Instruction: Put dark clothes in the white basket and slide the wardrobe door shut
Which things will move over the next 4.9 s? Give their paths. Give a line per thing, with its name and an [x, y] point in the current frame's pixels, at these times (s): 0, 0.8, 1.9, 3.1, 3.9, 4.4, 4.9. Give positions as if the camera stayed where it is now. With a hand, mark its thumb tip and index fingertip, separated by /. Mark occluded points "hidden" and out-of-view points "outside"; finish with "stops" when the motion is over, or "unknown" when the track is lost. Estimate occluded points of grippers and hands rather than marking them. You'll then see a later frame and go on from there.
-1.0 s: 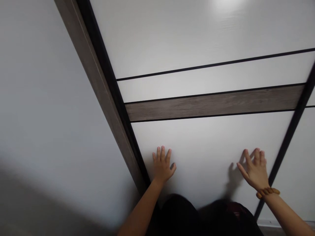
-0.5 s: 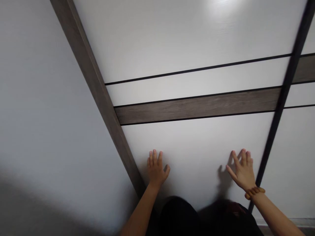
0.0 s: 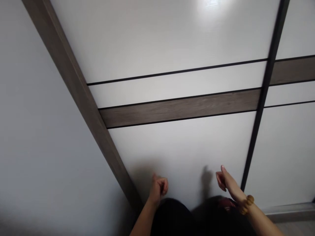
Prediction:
white sliding wardrobe door with wood stripe: [185, 109] [185, 108] [194, 109] [187, 114] [210, 111] [227, 109] [226, 109]
left hand: [155, 174]/[163, 190] [159, 159]/[143, 147] [134, 158]/[117, 152] [126, 176]/[126, 164] unknown
right hand: [220, 167]/[219, 183] [207, 160]/[211, 144] [191, 161]/[196, 145] [136, 170]/[138, 156] [154, 164]/[159, 155] [167, 166]/[176, 160] [149, 219]/[154, 205]

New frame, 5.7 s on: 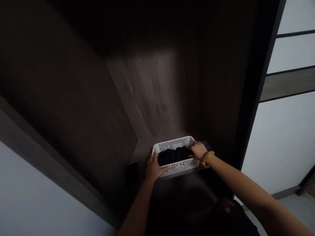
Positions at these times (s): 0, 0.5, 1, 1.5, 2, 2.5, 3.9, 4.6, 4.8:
white sliding wardrobe door with wood stripe: [303, 82] [303, 82] hidden hidden hidden hidden outside [309, 81] [286, 83]
white perforated plastic basket: [175, 158] [172, 149] [166, 134] [165, 130] [166, 130] [168, 135] [168, 135] [168, 135] hidden
dark clothes: [174, 155] [172, 148] [166, 133] [166, 128] [166, 129] [169, 132] [169, 132] [169, 132] hidden
left hand: [168, 167]/[154, 153] [166, 155]/[154, 146] [161, 138]/[153, 132] [161, 132]/[154, 127] [166, 151]/[162, 144] [167, 161]/[162, 155] [260, 169]/[267, 155] [218, 168]/[230, 149] [233, 171]/[238, 152]
right hand: [189, 155]/[190, 149] [181, 151]/[186, 141] [172, 135]/[177, 128] [171, 130]/[175, 124] [170, 130]/[175, 124] [176, 158]/[176, 145] [230, 173]/[230, 155] [277, 156]/[289, 137] [276, 158]/[279, 136]

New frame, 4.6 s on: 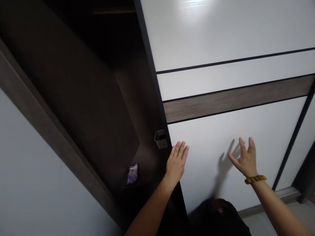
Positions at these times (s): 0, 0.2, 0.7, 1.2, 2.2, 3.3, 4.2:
white sliding wardrobe door with wood stripe: [244, 99] [238, 98] [232, 98] [226, 99] [218, 99] [215, 99] [219, 98]
left hand: [179, 159]/[188, 147] [188, 162]/[189, 148] [204, 162]/[200, 145] [203, 161]/[197, 145] [211, 166]/[206, 153] [220, 184]/[217, 175] [204, 162]/[197, 152]
right hand: [227, 153]/[238, 139] [228, 155]/[236, 139] [234, 157]/[236, 142] [262, 143]/[266, 129] [258, 148]/[258, 135] [265, 171]/[258, 166] [238, 155]/[237, 142]

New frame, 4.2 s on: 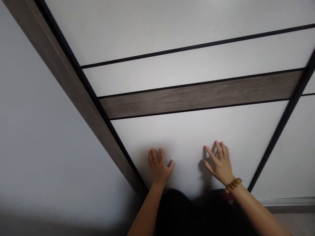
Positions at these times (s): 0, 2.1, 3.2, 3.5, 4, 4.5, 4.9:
white sliding wardrobe door with wood stripe: [203, 96] [204, 102] [196, 107] [194, 108] [197, 106] [190, 106] [169, 130]
left hand: [169, 159]/[160, 149] [150, 159]/[151, 156] [140, 171]/[141, 158] [140, 168]/[141, 157] [140, 167]/[141, 156] [142, 163]/[144, 153] [145, 158]/[146, 150]
right hand: [206, 160]/[207, 148] [143, 171]/[146, 159] [167, 163]/[173, 157] [172, 164]/[177, 157] [178, 167]/[186, 161] [181, 163]/[195, 159] [174, 156]/[181, 154]

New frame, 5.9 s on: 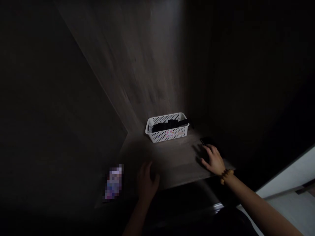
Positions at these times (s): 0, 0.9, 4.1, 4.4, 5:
left hand: [154, 173]/[151, 163] [150, 138]/[147, 137] unknown
right hand: [202, 158]/[203, 145] [181, 132]/[182, 130] outside unknown

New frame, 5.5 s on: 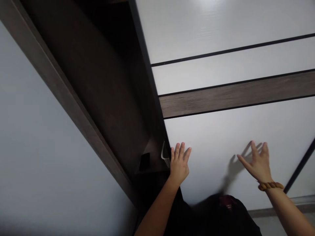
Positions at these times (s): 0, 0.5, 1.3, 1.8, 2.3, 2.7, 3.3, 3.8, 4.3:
white sliding wardrobe door with wood stripe: [246, 93] [242, 91] [236, 91] [235, 91] [233, 91] [228, 91] [228, 91] [228, 91] [232, 90]
left hand: [183, 162]/[190, 148] [205, 164]/[203, 150] [208, 163]/[204, 151] [213, 171]/[208, 158] [216, 176]/[210, 162] [232, 177]/[227, 179] [223, 186]/[232, 204] [216, 185]/[201, 181] [215, 191]/[202, 178]
right hand: [239, 159]/[252, 142] [241, 163]/[245, 149] [258, 159]/[260, 146] [256, 162]/[258, 149] [252, 168]/[253, 154] [246, 181]/[241, 168] [255, 177]/[254, 199] [252, 183]/[250, 170] [251, 181]/[250, 167]

